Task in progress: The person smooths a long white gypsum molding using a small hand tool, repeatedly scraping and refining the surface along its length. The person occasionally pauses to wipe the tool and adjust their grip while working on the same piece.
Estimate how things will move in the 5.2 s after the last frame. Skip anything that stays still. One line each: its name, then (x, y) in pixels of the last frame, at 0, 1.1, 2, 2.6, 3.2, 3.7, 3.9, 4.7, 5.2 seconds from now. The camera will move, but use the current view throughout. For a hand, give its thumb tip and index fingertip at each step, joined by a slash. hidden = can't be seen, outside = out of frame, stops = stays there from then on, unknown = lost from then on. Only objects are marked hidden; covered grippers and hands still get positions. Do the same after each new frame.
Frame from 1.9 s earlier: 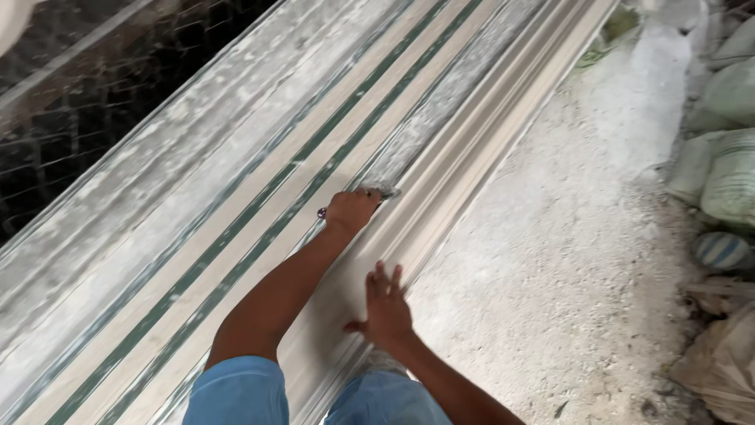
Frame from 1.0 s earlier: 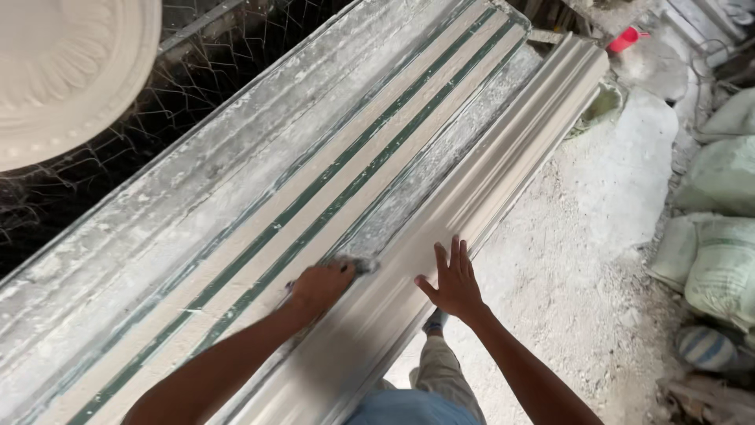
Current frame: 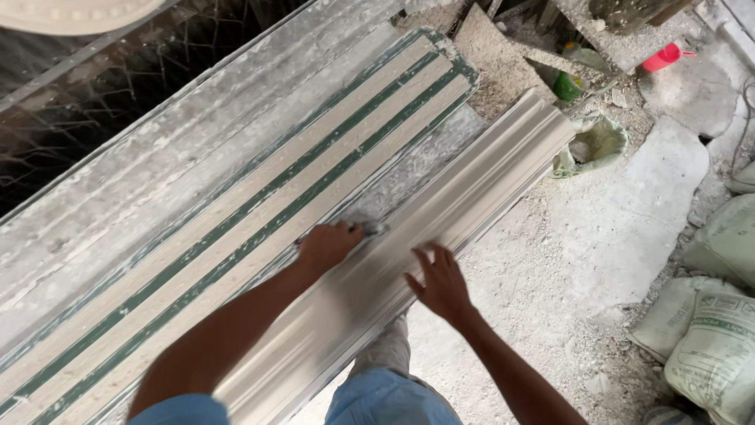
small metal putty knife: (350, 231) (452, 150) (482, 113) (531, 175) (608, 165) (570, 165) (589, 162) (577, 169) (569, 166)
left hand: (345, 241)/(357, 227) (449, 154)/(453, 147) (488, 113)/(476, 117) (529, 182)/(529, 181) (482, 155)/(466, 148) (481, 157)/(464, 148) (484, 156)/(465, 147) (485, 154)/(463, 142) (485, 154)/(464, 141)
right hand: (403, 277)/(414, 247) (510, 192)/(515, 162) (515, 166)/(531, 132) (544, 196)/(529, 173) (614, 167)/(601, 164) (585, 164)/(573, 162) (588, 166)/(576, 164) (584, 170)/(573, 167) (583, 173)/(571, 168)

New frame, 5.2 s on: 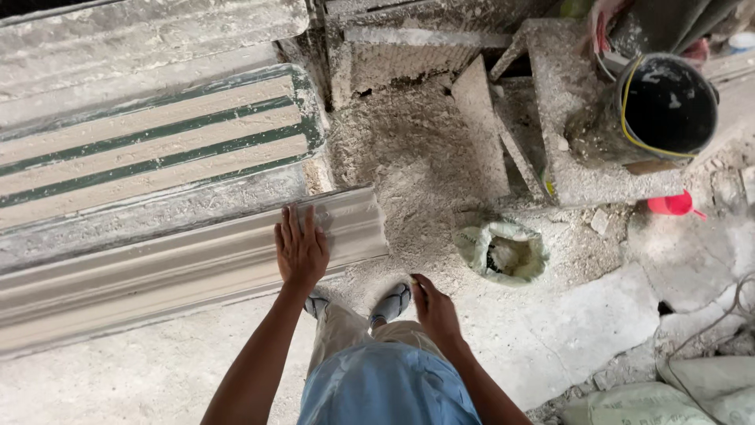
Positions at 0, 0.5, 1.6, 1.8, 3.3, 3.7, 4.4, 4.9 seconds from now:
small metal putty knife: (414, 279) (436, 292) (422, 262) (408, 251) (405, 235) (412, 224) (406, 193) (411, 264)
left hand: (320, 225)/(311, 202) (318, 227)/(309, 204) (319, 232)/(313, 207) (319, 231)/(314, 206) (321, 233)/(314, 208) (319, 233)/(313, 208) (319, 232)/(313, 208) (335, 221)/(323, 196)
right hand: (419, 293)/(418, 281) (426, 291)/(427, 280) (419, 268)/(419, 262) (413, 265)/(413, 258) (408, 248)/(408, 244) (406, 231)/(406, 224) (409, 209)/(411, 197) (420, 260)/(421, 261)

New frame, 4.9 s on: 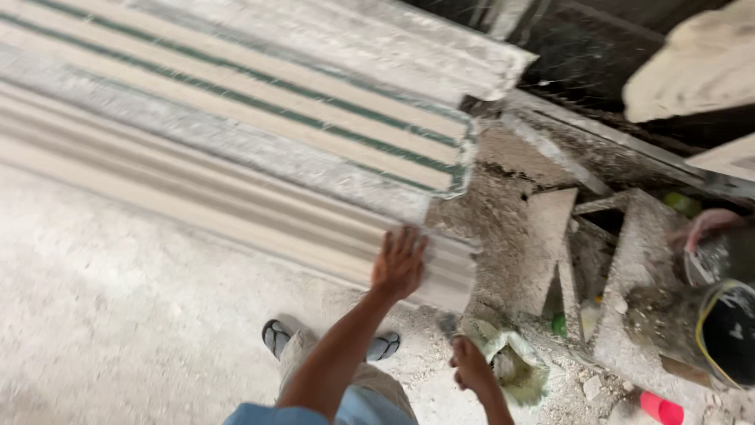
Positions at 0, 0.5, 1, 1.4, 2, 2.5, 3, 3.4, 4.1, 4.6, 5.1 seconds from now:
small metal putty knife: (453, 335) (321, 280) (90, 267) outside outside outside outside outside outside outside outside
left hand: (426, 262)/(426, 235) (264, 307)/(291, 301) (65, 277)/(93, 267) outside outside outside outside outside outside outside outside
right hand: (466, 337)/(461, 337) (313, 288)/(321, 289) (105, 275)/(122, 290) (37, 186)/(35, 192) outside outside outside outside outside outside outside

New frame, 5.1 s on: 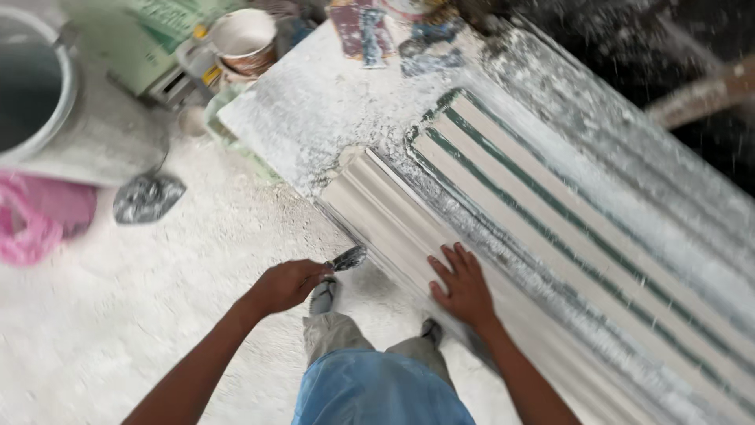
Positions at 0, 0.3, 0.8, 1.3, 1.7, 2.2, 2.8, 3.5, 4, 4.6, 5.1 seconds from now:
small metal putty knife: (334, 264) (331, 240) (370, 274) (421, 326) (426, 331) (460, 363) outside outside outside outside outside
left hand: (320, 279)/(327, 276) (320, 246)/(329, 248) (350, 273)/(361, 276) (398, 326)/(409, 329) (405, 332)/(414, 333) (445, 368)/(454, 366) outside outside outside outside outside
right hand: (433, 282)/(431, 257) (447, 330)/(464, 311) (450, 371)/(485, 361) (438, 369)/(462, 368) (456, 392)/(459, 384) outside/(506, 415) outside outside outside outside outside

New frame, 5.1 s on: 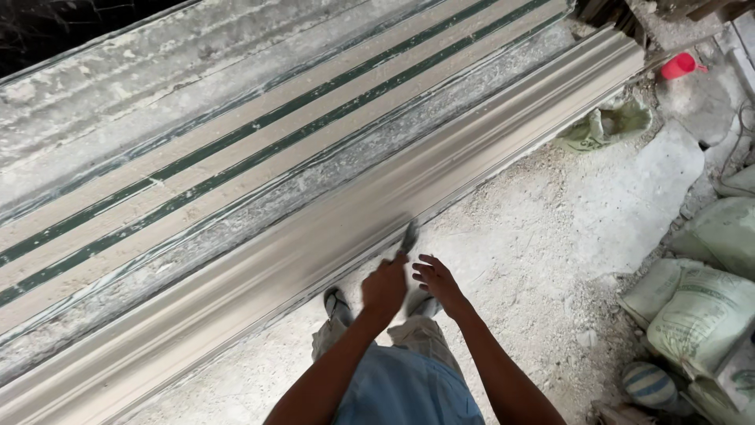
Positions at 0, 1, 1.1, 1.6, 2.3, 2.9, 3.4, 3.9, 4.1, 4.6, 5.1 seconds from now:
small metal putty knife: (405, 247) (519, 169) (525, 169) (524, 166) (548, 148) (582, 128) (582, 128) (579, 122) (603, 119) (458, 265) (417, 385)
left hand: (399, 269)/(403, 257) (516, 187)/(516, 180) (519, 186)/(520, 180) (523, 183)/(524, 175) (549, 163)/(549, 154) (584, 141)/(581, 137) (586, 140)/(582, 132) (587, 133)/(582, 123) (603, 130)/(603, 122) (474, 271)/(457, 270) (417, 381)/(415, 386)
right hand: (422, 267)/(420, 258) (519, 216)/(508, 212) (531, 216)/(519, 211) (540, 184)/(527, 185) (580, 135)/(553, 147) (597, 128)/(571, 137) (600, 138)/(581, 144) (614, 144)/(596, 147) (600, 143)/(597, 157) (554, 169)/(543, 168) (443, 226)/(440, 229)

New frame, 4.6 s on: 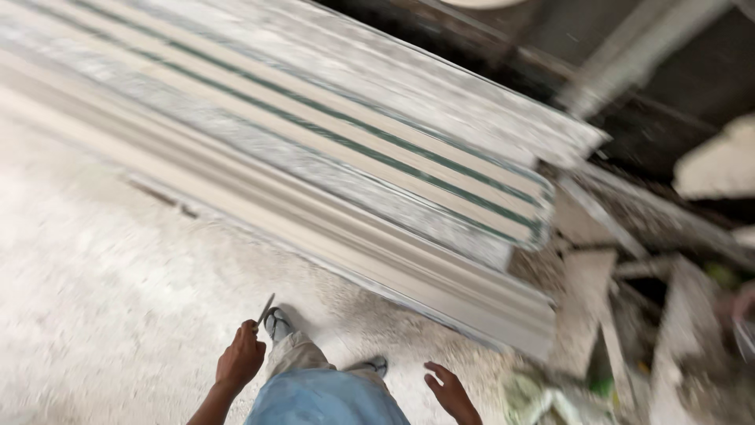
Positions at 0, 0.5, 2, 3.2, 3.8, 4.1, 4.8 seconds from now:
small metal putty knife: (258, 320) (123, 350) outside outside outside outside outside
left hand: (259, 338)/(254, 323) (124, 345)/(124, 351) outside outside outside outside outside
right hand: (422, 368)/(423, 360) (290, 285)/(289, 287) outside outside outside outside outside

